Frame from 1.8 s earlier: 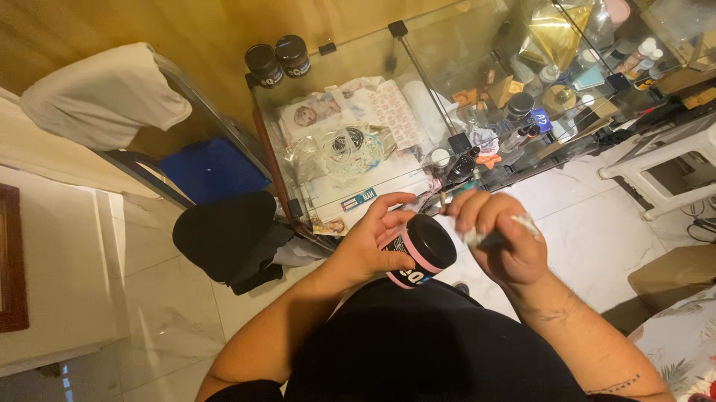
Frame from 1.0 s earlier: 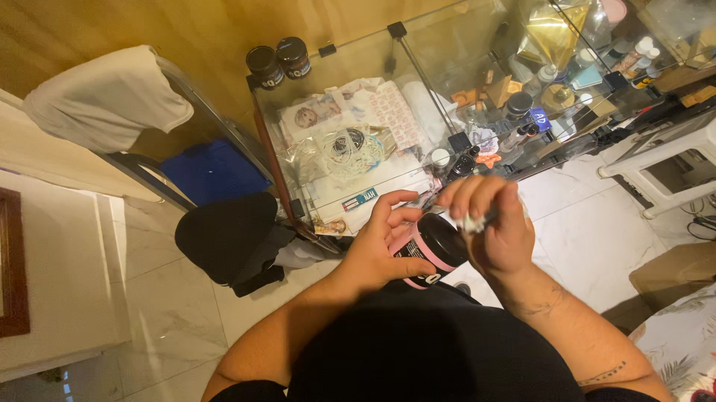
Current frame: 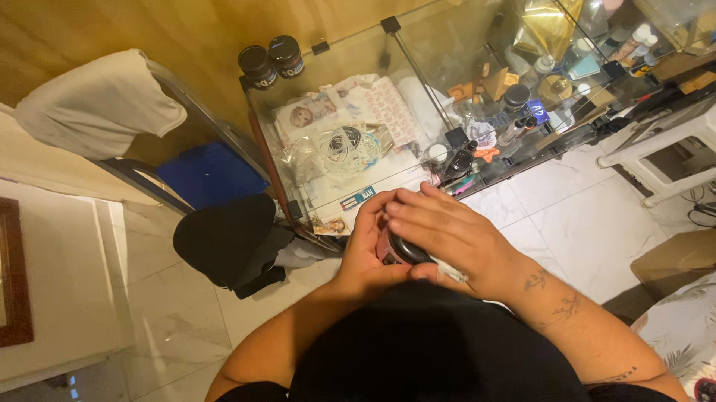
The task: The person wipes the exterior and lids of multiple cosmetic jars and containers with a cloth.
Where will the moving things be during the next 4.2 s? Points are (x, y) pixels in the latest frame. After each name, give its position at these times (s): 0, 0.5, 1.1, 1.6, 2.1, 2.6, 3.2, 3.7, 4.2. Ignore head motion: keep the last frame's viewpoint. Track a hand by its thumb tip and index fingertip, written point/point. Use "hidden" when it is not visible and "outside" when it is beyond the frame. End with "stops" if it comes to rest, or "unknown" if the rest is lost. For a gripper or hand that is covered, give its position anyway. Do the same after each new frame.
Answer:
pink jar with black lid: (401, 246) (402, 238) (396, 229) (399, 217) (400, 221) (411, 265) (411, 238) (398, 219) (404, 216)
crumpled stained tissue: (450, 269) (437, 270) (398, 200) (419, 207) (477, 182) hidden hidden (437, 201) (446, 209)
left hand: (421, 276)/(395, 193) (406, 282)/(397, 186) (418, 256)/(367, 181) (400, 241)/(383, 181) (397, 254)/(387, 183) (399, 248)/(415, 213) (395, 243)/(412, 198) (374, 230)/(386, 179) (380, 224)/(394, 178)
right hand: (408, 272)/(388, 223) (443, 295)/(401, 240) (412, 205)/(379, 170) (427, 230)/(411, 171) (487, 168)/(459, 153) (393, 259)/(380, 248) (507, 162)/(492, 214) (442, 215)/(444, 195) (438, 216)/(446, 198)

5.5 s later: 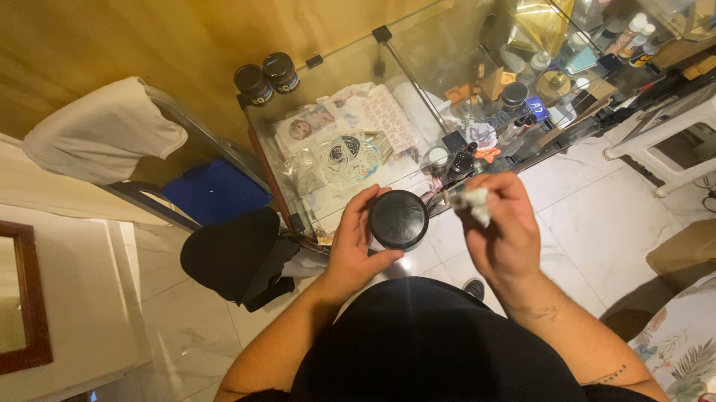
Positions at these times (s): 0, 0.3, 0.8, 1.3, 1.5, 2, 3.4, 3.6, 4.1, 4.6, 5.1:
pink jar with black lid: (397, 221) (361, 195) (340, 136) (321, 80) (314, 70) (309, 70) (313, 66) (313, 66) hidden hidden hidden
crumpled stained tissue: (474, 204) (478, 187) (489, 137) (470, 84) (462, 85) (454, 91) (522, 267) (586, 335) outside outside hidden
left hand: (403, 259)/(374, 188) (341, 186)/(357, 169) (334, 130)/(327, 119) (331, 97)/(312, 57) (322, 89)/(308, 52) (310, 85)/(300, 53) (474, 235)/(484, 229) (545, 276)/(556, 271) outside outside outside
right hand: (486, 198)/(481, 190) (489, 183)/(486, 176) (498, 131)/(495, 126) (477, 76)/(474, 73) (470, 77)/(466, 74) (460, 84)/(455, 82) (531, 263)/(531, 262) (598, 334)/(601, 332) outside outside outside

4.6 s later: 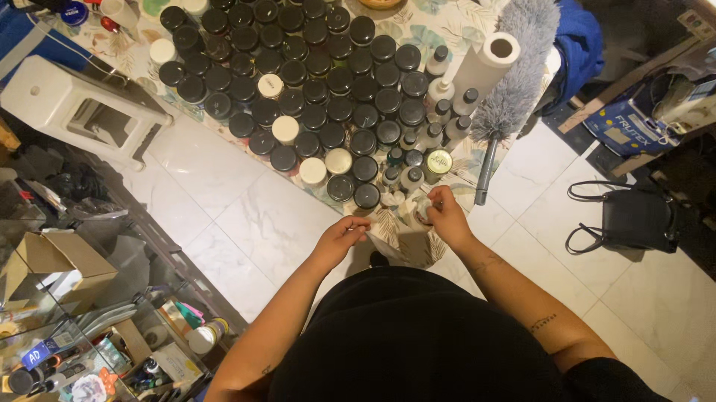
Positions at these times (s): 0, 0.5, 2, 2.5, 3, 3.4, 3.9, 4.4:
clean white wipe: hidden hidden (185, 129) (193, 76) (216, 78) (222, 76) (244, 111) (237, 110)
pale blue jar with white lid: (162, 53) (162, 53) (162, 53) (162, 53) (171, 57) (130, 36) (84, 50) (58, 42)
left hand: (363, 229)/(369, 222) (351, 233)/(356, 230) (179, 126)/(176, 125) (177, 36)/(174, 25) (184, 76)/(185, 50) (125, 35)/(129, 28) (70, 35)/(84, 49) (34, 26)/(73, 29)
right hand: (428, 209)/(429, 196) (391, 216)/(394, 215) (189, 128)/(194, 132) (196, 72)/(200, 75) (228, 69)/(220, 78) (232, 69)/(231, 72) (243, 113)/(251, 111) (236, 108)/(244, 94)

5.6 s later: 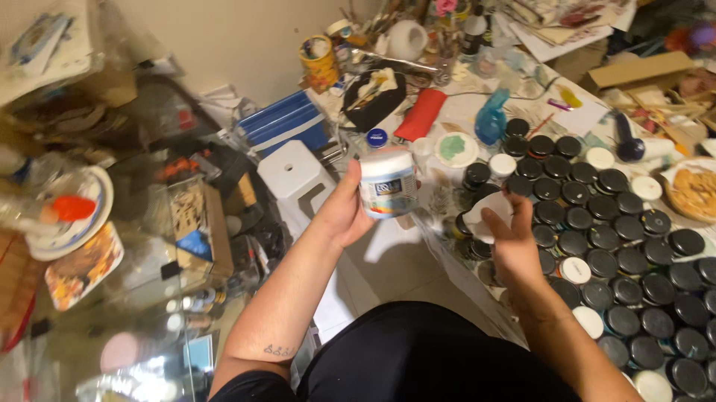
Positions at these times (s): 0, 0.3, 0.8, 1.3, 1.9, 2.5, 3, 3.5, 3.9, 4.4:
clean white wipe: (488, 216) (497, 220) (483, 315) (548, 310) (555, 302) (535, 318) (565, 329) (531, 314) (474, 317) (443, 343)
pale blue jar with white lid: (388, 184) (399, 272) (395, 361) (431, 246) (449, 197) (442, 193) stops
yellow jar with black lid: (469, 224) (469, 224) (469, 224) (469, 224) (469, 224) (471, 229) (473, 213) (469, 345) (427, 292) hidden
left hand: (356, 157)/(399, 149) (352, 255)/(398, 211) (341, 350)/(375, 305) (434, 251)/(412, 229) (451, 212)/(448, 189) (467, 243)/(485, 220) (470, 232)/(481, 191) (455, 385)/(487, 333) (448, 335)/(446, 279) (446, 315)/(451, 319)
right hand: (491, 210)/(502, 198) (487, 226)/(497, 208) (476, 308)/(473, 308) (541, 305)/(542, 304) (556, 293)/(556, 291) (538, 309)/(536, 309) (567, 323)/(564, 316) (526, 303)/(524, 297) (468, 302)/(461, 299) (446, 333)/(443, 336)

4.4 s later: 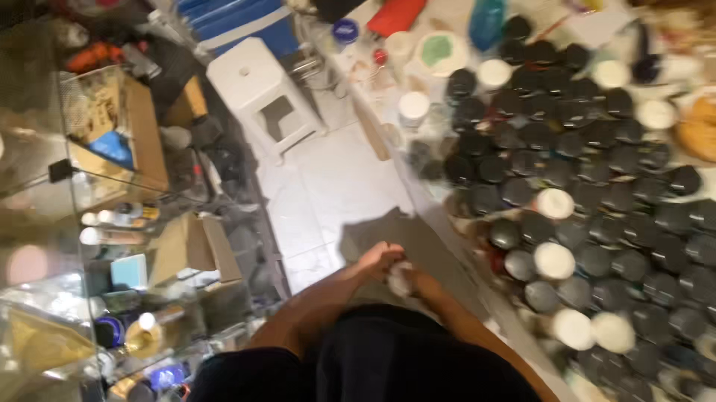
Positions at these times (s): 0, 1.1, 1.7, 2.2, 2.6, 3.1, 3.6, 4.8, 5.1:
clean white wipe: (399, 279) hidden hidden hidden (352, 209) (381, 211) (409, 213) (421, 234) (420, 232)
yellow jar with black lid: hidden (381, 236) (378, 234) (352, 209) (332, 210) (358, 200) (392, 153) (426, 153) (426, 153)
left hand: (401, 254)/(405, 257) (320, 237)/(327, 232) (305, 253)/(311, 252) (311, 233)/(314, 229) (321, 208)/(326, 194) (356, 209)/(348, 183) (376, 150)/(381, 153) (459, 189)/(463, 161) (453, 192)/(453, 154)
right hand: (404, 270)/(402, 273) (399, 234)/(409, 227) (375, 242)/(377, 218) (353, 211)/(352, 203) (339, 222)/(330, 182) (361, 212)/(355, 166) (405, 196)/(400, 188) (419, 232)/(419, 220) (418, 236)/(420, 229)

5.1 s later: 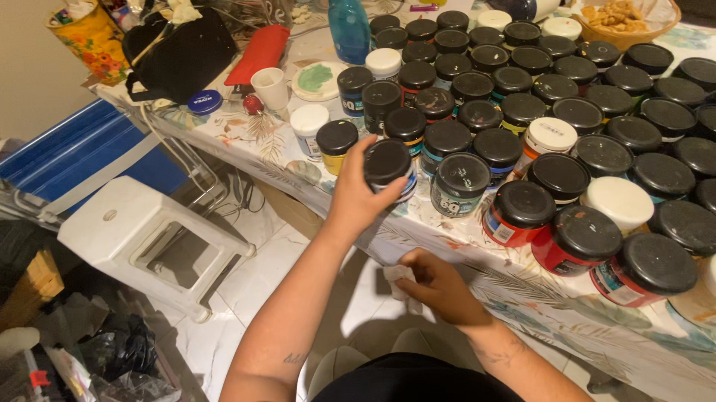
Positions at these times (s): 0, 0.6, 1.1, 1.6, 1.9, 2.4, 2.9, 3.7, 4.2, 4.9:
clean white wipe: (398, 279) (343, 211) (368, 231) (371, 196) (298, 207) (317, 237) (310, 251) (269, 287) outside outside
white jar with black lid: (388, 169) (345, 217) (352, 235) (328, 224) (321, 235) (328, 245) (326, 249) (238, 296) (215, 393) outside
left hand: (405, 184)/(375, 138) (329, 212)/(340, 179) (327, 226)/(345, 190) (350, 255)/(299, 193) (341, 247)/(298, 202) (340, 279)/(312, 213) (341, 280)/(318, 216) (251, 306)/(182, 303) outside outside
right hand: (399, 287)/(397, 276) (355, 248)/(346, 196) (388, 244)/(364, 218) (360, 212)/(366, 192) (315, 220)/(299, 211) (334, 234)/(322, 237) (327, 254)/(306, 260) (275, 277)/(257, 274) outside outside

